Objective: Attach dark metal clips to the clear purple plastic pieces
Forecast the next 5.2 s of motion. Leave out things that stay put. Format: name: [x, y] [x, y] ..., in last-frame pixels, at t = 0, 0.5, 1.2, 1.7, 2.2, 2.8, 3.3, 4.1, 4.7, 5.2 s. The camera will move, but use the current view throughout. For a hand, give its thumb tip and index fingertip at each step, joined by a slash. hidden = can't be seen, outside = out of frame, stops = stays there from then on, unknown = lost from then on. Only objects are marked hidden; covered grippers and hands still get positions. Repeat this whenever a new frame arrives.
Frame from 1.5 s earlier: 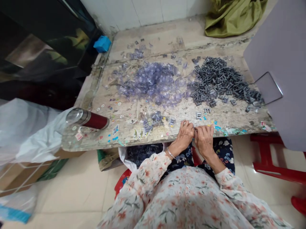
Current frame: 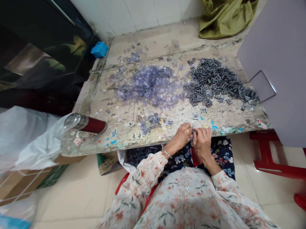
purple plastic piece with dark clip: [193, 129] [192, 129] [196, 136] [201, 142] [202, 142] [193, 128] [193, 130] [192, 130] hidden hidden
left hand: [191, 131]/[192, 135] [191, 130]/[191, 136] [196, 138]/[199, 137] [198, 142]/[203, 141] [199, 144]/[206, 143] [191, 128]/[194, 127] [191, 132]/[194, 130] [190, 133]/[194, 131] [165, 128]/[167, 121] [144, 119]/[148, 114]
right hand: [195, 132]/[193, 130] [196, 134]/[193, 129] [199, 143]/[196, 133] [202, 146]/[203, 139] [201, 147]/[205, 142] [198, 131]/[195, 128] [196, 132]/[194, 131] [196, 133]/[194, 131] [173, 131]/[175, 120] [151, 121]/[152, 113]

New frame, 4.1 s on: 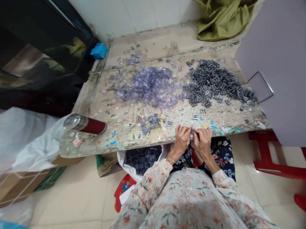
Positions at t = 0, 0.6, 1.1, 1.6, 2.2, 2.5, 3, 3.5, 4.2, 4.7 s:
bunch of purple pieces with clips: [151, 123] [151, 122] [149, 121] [129, 151] hidden hidden hidden hidden hidden hidden
dark metal clip: [195, 116] [195, 116] [195, 116] [195, 116] [195, 116] [195, 116] [195, 116] [195, 116] [195, 116] [203, 119]
handful of clear purple plastic pieces: hidden hidden hidden hidden [160, 103] [161, 103] [174, 114] [177, 116] stops
left hand: [190, 133]/[193, 131] [165, 128]/[166, 121] [144, 120]/[148, 115] [120, 144]/[129, 145] [137, 126]/[141, 129] [172, 105]/[168, 98] [180, 119]/[181, 113] [187, 124]/[190, 128] [186, 126]/[185, 127] [188, 130]/[191, 131]
right hand: [195, 133]/[193, 132] [173, 132]/[174, 120] [151, 121]/[151, 114] [129, 153]/[128, 147] [142, 161]/[137, 161] [159, 159]/[158, 162] [184, 135]/[180, 132] [195, 128]/[191, 123] [189, 122]/[188, 116] [204, 119]/[203, 120]

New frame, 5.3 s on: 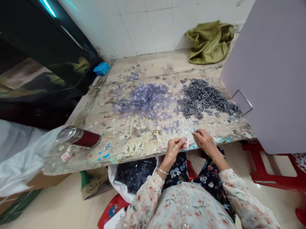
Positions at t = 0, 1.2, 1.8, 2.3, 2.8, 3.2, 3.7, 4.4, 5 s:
dark metal clip: [193, 134] [185, 142] [184, 141] [184, 142] [183, 142] [184, 141] [184, 142] [184, 142] [146, 141]
clear purple plastic piece: [185, 140] [184, 142] [184, 140] [183, 141] [183, 142] [183, 141] [184, 142] [184, 142] [146, 141]
left hand: [187, 139]/[186, 143] [184, 141]/[187, 144] [183, 142]/[187, 143] [182, 143]/[186, 143] [182, 143]/[186, 145] [183, 142]/[186, 142] [183, 143]/[186, 142] [182, 145]/[186, 145] [145, 143]/[147, 136]
right hand: [196, 137]/[192, 134] [187, 146]/[185, 144] [187, 145]/[185, 144] [184, 145]/[183, 141] [184, 144]/[183, 144] [187, 145]/[183, 140] [188, 143]/[186, 141] [187, 144]/[186, 145] [180, 131]/[179, 132]

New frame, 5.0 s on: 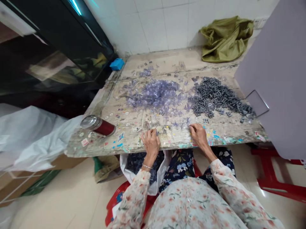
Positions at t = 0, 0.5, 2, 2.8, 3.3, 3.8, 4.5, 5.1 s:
dark metal clip: [206, 121] [206, 121] [203, 130] [194, 136] stops
clear purple plastic piece: [189, 127] [192, 132] [193, 136] stops
left hand: [156, 136]/[157, 129] [189, 132]/[190, 128] [193, 135]/[194, 138] [193, 135]/[195, 138] [193, 135]/[195, 137] [193, 136]/[195, 139] [193, 136]/[194, 140] [193, 135]/[195, 138]
right hand: [191, 127]/[188, 128] [195, 132]/[193, 136] [206, 134]/[202, 132] [196, 143]/[194, 139] [197, 142]/[194, 140] [196, 142]/[193, 140] [195, 142]/[193, 140] [194, 141]/[193, 134]

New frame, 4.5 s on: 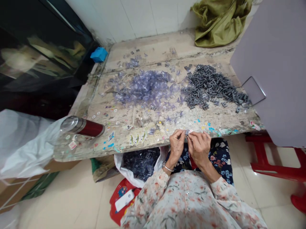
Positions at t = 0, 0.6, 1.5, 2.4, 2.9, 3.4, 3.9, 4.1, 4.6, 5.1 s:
dark metal clip: [187, 132] [187, 133] [193, 127] [191, 133] stops
right hand: [189, 138]/[187, 136] [188, 137]/[187, 130] [195, 130]/[192, 128] [194, 132]/[189, 133] [192, 135]/[188, 132] [191, 138]/[188, 135] [190, 137]/[189, 137] [190, 136]/[191, 132] [189, 136]/[189, 133] [189, 135]/[189, 134]

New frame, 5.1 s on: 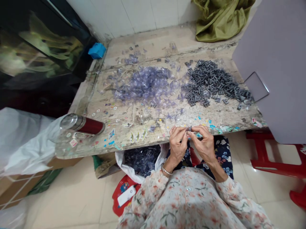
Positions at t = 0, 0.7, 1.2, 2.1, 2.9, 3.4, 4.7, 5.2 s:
dark metal clip: [189, 129] [188, 130] [188, 132] [156, 129] stops
clear purple plastic piece: [189, 129] [188, 130] [188, 132] [156, 129] stops
clear purple plastic piece: hidden hidden hidden [176, 118] [186, 127] [186, 126] [184, 126] [183, 126]
dark metal clip: hidden hidden hidden hidden hidden hidden [197, 108] [197, 120]
left hand: [187, 132]/[192, 131] [186, 132]/[189, 131] [186, 133]/[189, 134] [153, 130]/[155, 126] [185, 125]/[186, 128] [185, 126]/[186, 130] [182, 128]/[185, 128] [183, 129]/[185, 128]
right hand: [190, 132]/[190, 131] [191, 133]/[188, 130] [191, 133]/[189, 133] [176, 121]/[177, 119] [189, 127]/[187, 129] [189, 129]/[188, 128] [198, 114]/[195, 107] [201, 124]/[198, 119]

